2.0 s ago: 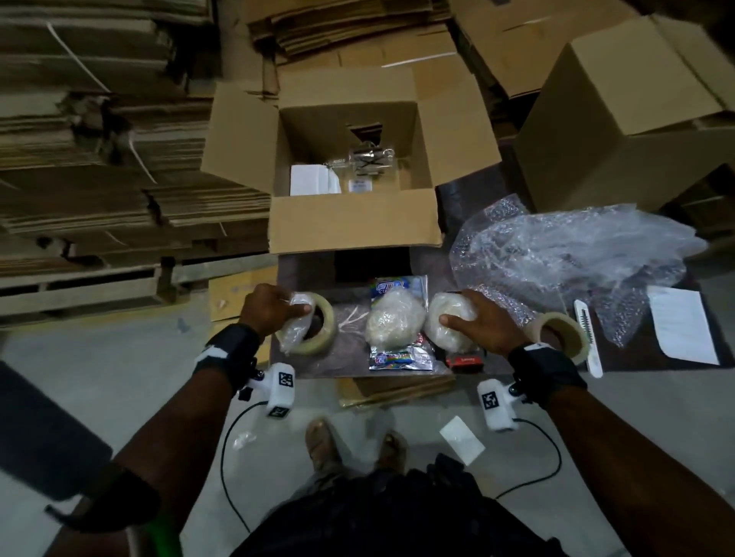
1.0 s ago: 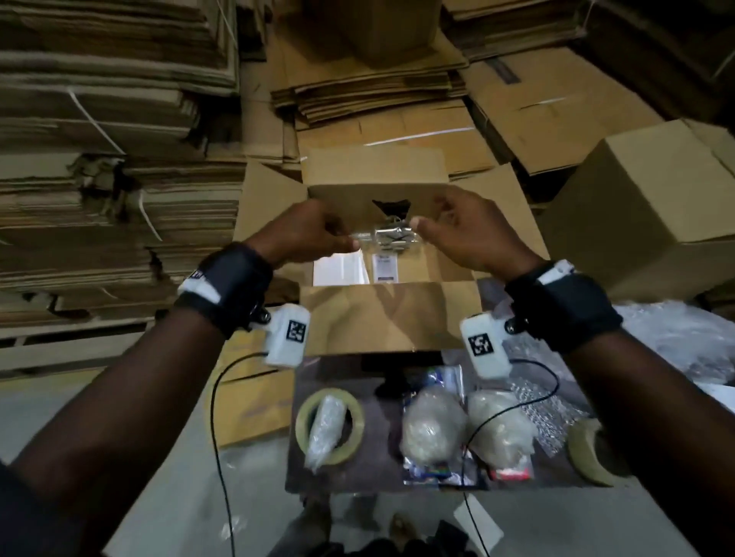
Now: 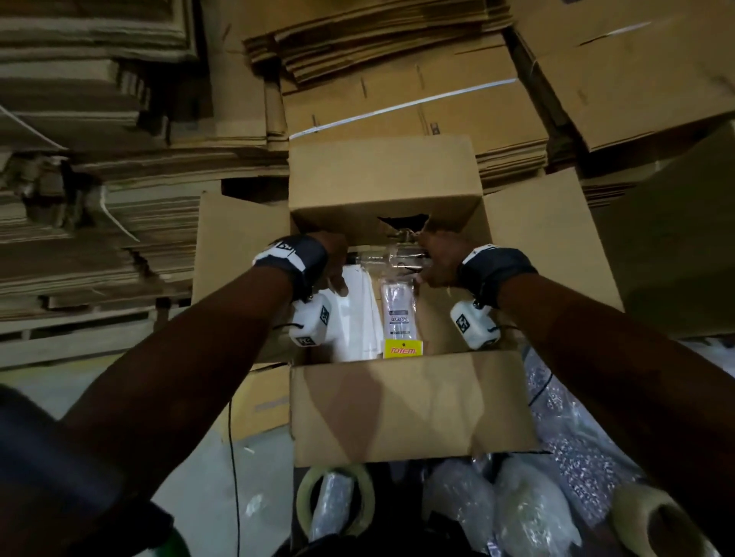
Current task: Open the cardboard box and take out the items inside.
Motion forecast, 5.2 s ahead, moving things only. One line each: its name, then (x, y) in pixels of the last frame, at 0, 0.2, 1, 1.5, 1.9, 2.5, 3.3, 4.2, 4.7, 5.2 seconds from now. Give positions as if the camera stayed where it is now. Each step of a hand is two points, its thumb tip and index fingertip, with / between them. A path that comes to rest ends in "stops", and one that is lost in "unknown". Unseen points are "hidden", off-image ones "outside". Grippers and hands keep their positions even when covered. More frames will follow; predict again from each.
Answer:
clear spray bottle with black trigger: (396, 256) (404, 261) (491, 298) outside (602, 503) (588, 482) stops
flat white pack: (348, 312) (345, 318) (360, 409) outside (398, 552) (400, 502) stops
stack of white paper slips: (372, 316) (372, 316) (372, 316) (372, 316) (372, 316) (372, 316) (372, 316) (361, 322) (353, 333) (353, 316)
clear packet with yellow label: (401, 318) (401, 318) (401, 318) (401, 318) (401, 318) (401, 318) (401, 318) (399, 320) (393, 332) (392, 325)
left hand: (344, 294)/(327, 279) (343, 303)/(332, 285) (330, 383)/(336, 322) outside (411, 514)/(397, 485) (413, 455)/(406, 426) (388, 470)/(370, 429) (362, 319)/(349, 281) (351, 315)/(343, 293) (349, 299)/(345, 285)
right hand: (417, 281)/(421, 248) (424, 277)/(432, 253) (523, 375)/(535, 352) outside outside (593, 535)/(607, 541) (520, 460)/(537, 393) (395, 305)/(426, 313) (398, 322)/(417, 320) (393, 311)/(408, 304)

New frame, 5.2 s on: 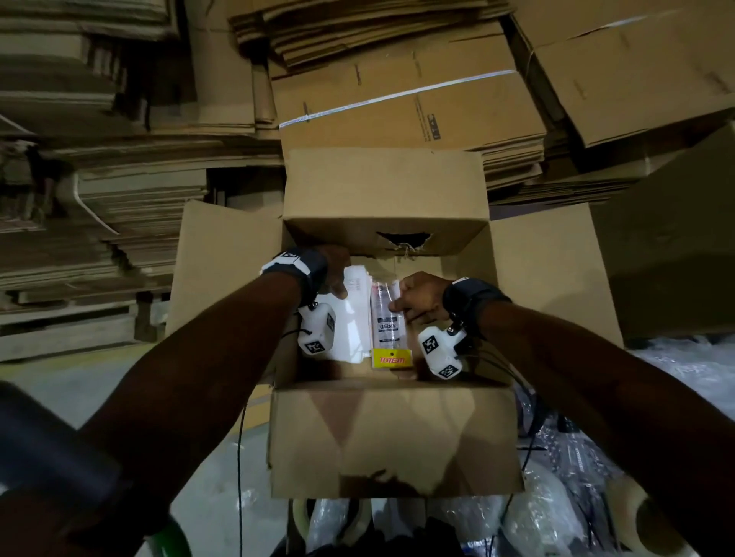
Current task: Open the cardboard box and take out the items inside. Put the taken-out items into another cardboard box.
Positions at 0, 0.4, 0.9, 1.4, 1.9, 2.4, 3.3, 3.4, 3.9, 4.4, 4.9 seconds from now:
cardboard box with torn hole: (390, 312) (390, 312) (390, 312) (390, 312) (390, 312) (390, 312) (390, 312) (390, 312) (390, 312) (393, 276) (358, 64)
stack of white paper slips: (348, 315) (353, 290) (358, 264) (419, 390) outside (402, 527) (401, 508) (398, 496) stops
clear packet with yellow label: (389, 325) (399, 301) (432, 279) (563, 410) outside (543, 535) (512, 519) stops
left hand: (344, 298)/(339, 283) (350, 276)/(350, 262) (358, 248)/(354, 235) (427, 405)/(416, 369) outside outside/(399, 518) (414, 522)/(392, 465) (411, 535)/(387, 486) (241, 448)/(243, 484) (250, 292)/(247, 286) (243, 88)/(257, 113)
right hand: (389, 310)/(405, 303) (397, 284)/(404, 286) (430, 260)/(424, 263) (553, 373)/(544, 373) outside/(571, 519) (540, 499)/(563, 526) (544, 505)/(561, 466) (556, 517)/(567, 468) (554, 406)/(556, 418) (533, 311)/(515, 336) (523, 65)/(517, 100)

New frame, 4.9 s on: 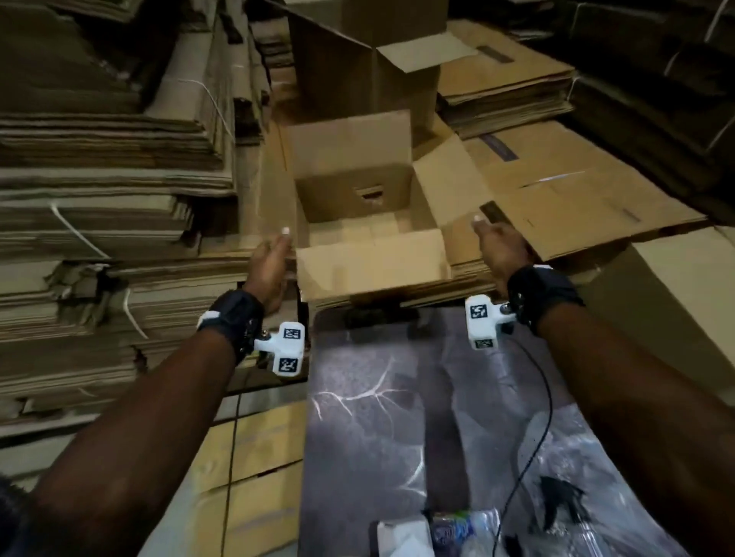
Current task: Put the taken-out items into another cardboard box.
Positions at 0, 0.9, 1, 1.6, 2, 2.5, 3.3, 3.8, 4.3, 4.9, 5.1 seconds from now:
intact cardboard box: (672, 304) (672, 304) (672, 304) (672, 304) (688, 317) outside (428, 372) (415, 384) (420, 401) (407, 388) (401, 389)
left hand: (290, 227)/(295, 241) (572, 379)/(560, 359) (649, 404)/(633, 382) outside outside/(718, 311) outside (405, 439)/(336, 371) (384, 440)/(326, 384) (348, 457)/(332, 420) (380, 460)/(297, 434) (348, 433)/(268, 393)
right hand: (476, 211)/(478, 230) outside outside outside outside outside (539, 417)/(540, 378) (498, 417)/(512, 374) (546, 409)/(538, 365) (511, 365)/(519, 332) (505, 396)/(517, 334)

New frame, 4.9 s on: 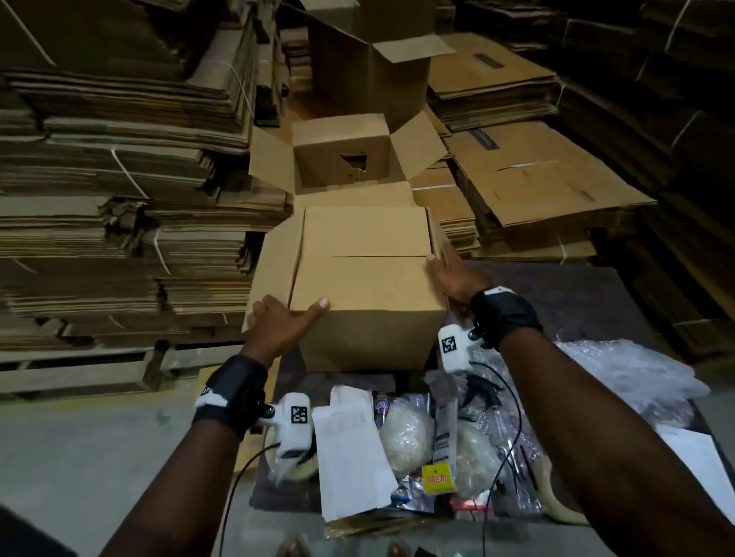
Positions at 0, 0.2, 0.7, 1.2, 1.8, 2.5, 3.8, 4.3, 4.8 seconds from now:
intact cardboard box: (363, 287) (358, 286) (375, 279) (368, 272) (363, 268) (367, 265) (371, 256) stops
stack of white paper slips: (353, 459) (353, 459) (353, 459) (353, 459) (353, 459) (353, 459) (350, 458) (338, 471) (321, 316)
clear packet with yellow label: (442, 446) (442, 446) (442, 446) (442, 446) (442, 446) (442, 446) (441, 445) (471, 451) (475, 329)
left hand: (325, 298)/(275, 303) (307, 286)/(257, 272) (314, 240)/(295, 226) (357, 296)/(348, 278) (366, 314)/(371, 269) (296, 286)/(262, 277) (335, 450)/(315, 464) (321, 488)/(320, 469) (305, 326)/(304, 309)
right hand: (430, 256)/(445, 243) (424, 277)/(440, 239) (430, 324)/(426, 299) (405, 305)/(409, 281) (361, 281)/(404, 251) (438, 275)/(473, 262) (434, 420)/(455, 455) (471, 452)/(476, 462) (472, 337)/(466, 316)

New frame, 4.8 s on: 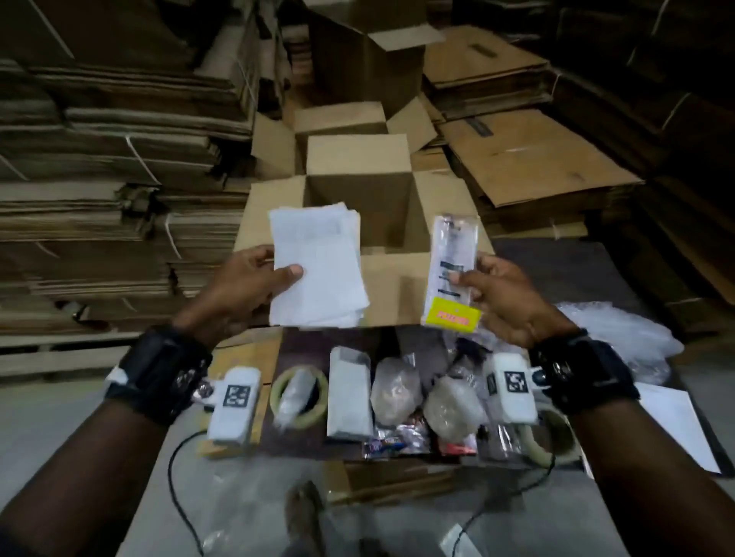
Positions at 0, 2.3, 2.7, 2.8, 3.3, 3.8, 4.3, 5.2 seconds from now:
stack of white paper slips: (318, 266) (345, 212) (346, 233) (346, 237) (347, 258) stops
clear packet with yellow label: (452, 273) (386, 253) stops
bubble-wrapped ball: (396, 390) (396, 390) (396, 390) (396, 390) (396, 390) (396, 390) (396, 390) (410, 381)
bubble-wrapped ball: (454, 408) (454, 408) (454, 408) (454, 408) (454, 408) (454, 408) (454, 408) (469, 397)
left hand: (302, 268)/(302, 256) (331, 216)/(338, 216) unknown
right hand: (450, 281)/(445, 264) (418, 200)/(419, 195) (422, 209)/(422, 200) (422, 210)/(421, 201) (418, 210)/(418, 204) (425, 203)/(422, 202) (456, 350)/(456, 343) (454, 405)/(478, 376)

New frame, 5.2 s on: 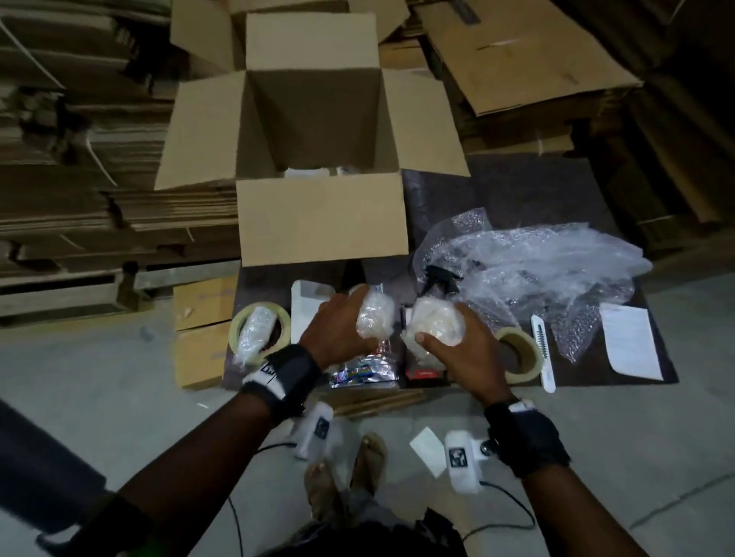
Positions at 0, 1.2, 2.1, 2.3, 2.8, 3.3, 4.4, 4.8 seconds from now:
bubble-wrapped ball: (374, 315) (251, 70) (259, 80) (270, 86) (308, 142) (303, 175) (280, 174) (280, 174)
bubble-wrapped ball: (435, 327) (337, 143) (349, 174) stops
left hand: (386, 347)/(373, 291) (265, 90)/(240, 44) (266, 105)/(244, 54) (278, 116)/(255, 59) (309, 151)/(302, 129) (307, 190)/(304, 152) (263, 232)/(267, 218) (241, 318)/(236, 315)
right hand: (419, 337)/(446, 306) (315, 129)/(348, 139) (320, 123)/(352, 126) (338, 106)/(365, 92) (377, 148)/(403, 128) (377, 144)/(400, 128) (369, 211)/(381, 196) (308, 318)/(321, 320)

